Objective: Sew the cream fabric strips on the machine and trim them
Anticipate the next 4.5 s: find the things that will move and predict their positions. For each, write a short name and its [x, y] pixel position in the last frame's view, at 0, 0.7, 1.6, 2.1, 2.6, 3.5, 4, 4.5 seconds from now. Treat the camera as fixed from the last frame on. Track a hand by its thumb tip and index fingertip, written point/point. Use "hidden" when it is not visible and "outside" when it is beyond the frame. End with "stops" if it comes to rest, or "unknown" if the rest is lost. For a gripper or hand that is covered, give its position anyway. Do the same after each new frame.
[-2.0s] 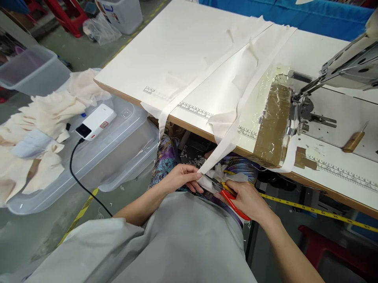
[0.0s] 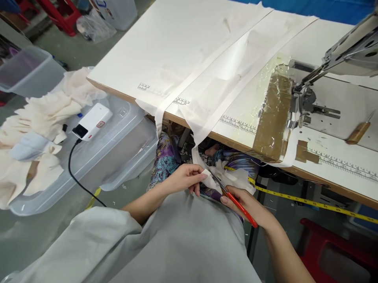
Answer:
red and yellow handled scissors: [230, 197] [228, 197] [237, 194] [246, 207] [255, 220] [223, 194] [220, 191] [230, 199]
long cream fabric strip: [219, 112] [218, 114] [222, 107] [210, 134] [236, 115] [238, 118] [240, 117] [242, 116]
left hand: [212, 175]/[206, 182] [208, 173]/[204, 181] [230, 145]/[226, 143] [247, 89]/[241, 96] [204, 174]/[201, 177] [205, 175]/[200, 181] [206, 176]/[199, 182] [207, 148]/[207, 150]
right hand: [219, 198]/[233, 202] [215, 196]/[234, 200] [220, 189]/[229, 193] unknown

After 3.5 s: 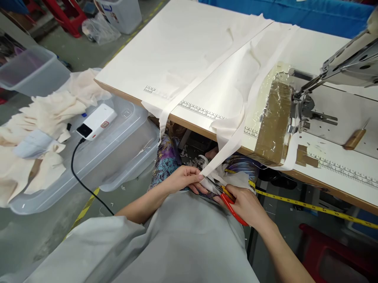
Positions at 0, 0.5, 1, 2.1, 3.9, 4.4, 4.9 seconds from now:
red and yellow handled scissors: [225, 196] [222, 193] [231, 201] [227, 206] [247, 211] outside [290, 242]
long cream fabric strip: [241, 122] [243, 121] [244, 120] [217, 107] [225, 105] [226, 131] [228, 106]
left hand: [208, 176]/[202, 182] [209, 178]/[201, 184] [209, 150]/[209, 152] [208, 184]/[204, 187] [244, 155]/[238, 158] [252, 69]/[252, 73] [204, 157]/[198, 162]
right hand: [217, 195]/[232, 201] [214, 193]/[227, 199] [220, 200]/[236, 206] [213, 210]/[227, 212] [227, 203]/[233, 207] [306, 255]/[304, 248] unknown

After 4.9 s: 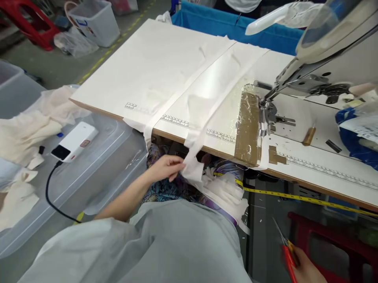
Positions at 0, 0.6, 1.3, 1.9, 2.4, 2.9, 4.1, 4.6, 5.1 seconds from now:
red and yellow handled scissors: [275, 236] [222, 210] [220, 203] [216, 199] [222, 208] [224, 203] [217, 207] stops
long cream fabric strip: [207, 118] [218, 125] [219, 129] [221, 128] [224, 125] [184, 117] stops
left hand: [190, 167]/[186, 173] [198, 188]/[194, 193] [198, 186]/[194, 192] [197, 185]/[193, 192] [202, 162]/[200, 162] [193, 186]/[198, 185] [199, 186]/[195, 193] stops

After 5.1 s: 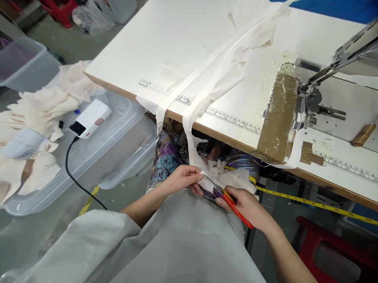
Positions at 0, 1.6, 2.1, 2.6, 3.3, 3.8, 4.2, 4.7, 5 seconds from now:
red and yellow handled scissors: [228, 199] [246, 203] hidden hidden [224, 197] [223, 193] stops
long cream fabric strip: [201, 100] [199, 112] [210, 127] [230, 111] [228, 115] [227, 117] [228, 116] [228, 115] [233, 109]
left hand: [209, 175]/[203, 181] [234, 87]/[232, 85] [233, 51]/[229, 66] [190, 168]/[188, 172] [200, 176]/[196, 182] [199, 177]/[196, 182] [199, 177]/[195, 182] [200, 177]/[195, 183] [196, 170]/[194, 171]
right hand: [216, 199]/[233, 203] [229, 198]/[235, 202] unknown

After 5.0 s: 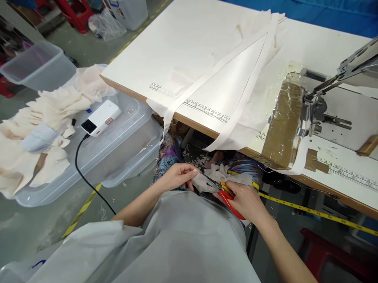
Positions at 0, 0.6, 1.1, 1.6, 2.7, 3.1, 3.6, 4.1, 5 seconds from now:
red and yellow handled scissors: [224, 194] [227, 213] [222, 209] [230, 210] [233, 200] [231, 199] [229, 201] [228, 199] [252, 214]
long cream fabric strip: [239, 114] [220, 102] [206, 99] [204, 100] [208, 100] [207, 101] [205, 101] [207, 101] [201, 116]
left hand: [200, 171]/[198, 173] [187, 145]/[188, 148] [186, 166]/[189, 164] [197, 175]/[195, 178] [215, 177]/[209, 184] [212, 175]/[207, 182] [211, 174]/[206, 182] [213, 176]/[207, 184] [223, 84]/[224, 87]
right hand: [215, 191]/[231, 199] [217, 209]/[233, 216] [214, 205]/[228, 213] [220, 205]/[234, 213] [220, 203]/[233, 206] [218, 203]/[233, 206] [215, 199]/[236, 204] [216, 197]/[233, 202] [236, 206]/[237, 205]

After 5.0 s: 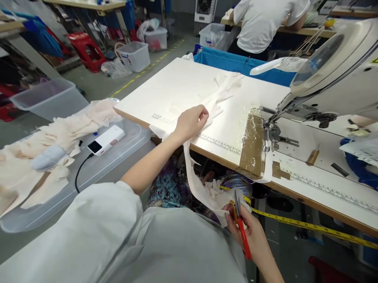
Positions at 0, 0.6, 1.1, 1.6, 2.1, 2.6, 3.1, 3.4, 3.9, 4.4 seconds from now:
red and yellow handled scissors: [239, 221] [261, 244] [279, 263] [219, 208] [215, 199] [215, 201] [212, 197] [210, 196] [218, 204] [233, 213]
long cream fabric strip: [192, 138] [217, 146] [214, 131] [212, 136] [209, 134] [209, 134] [209, 135] [209, 135] [211, 133] [195, 123]
left hand: [206, 116]/[207, 118] [217, 105]/[217, 114] [197, 189]/[196, 190] [194, 185]/[191, 193] [193, 181]/[190, 189] [193, 181]/[191, 190] [192, 182]/[190, 189] [194, 181]/[191, 189] [192, 167]/[191, 159] [181, 183]/[182, 184]

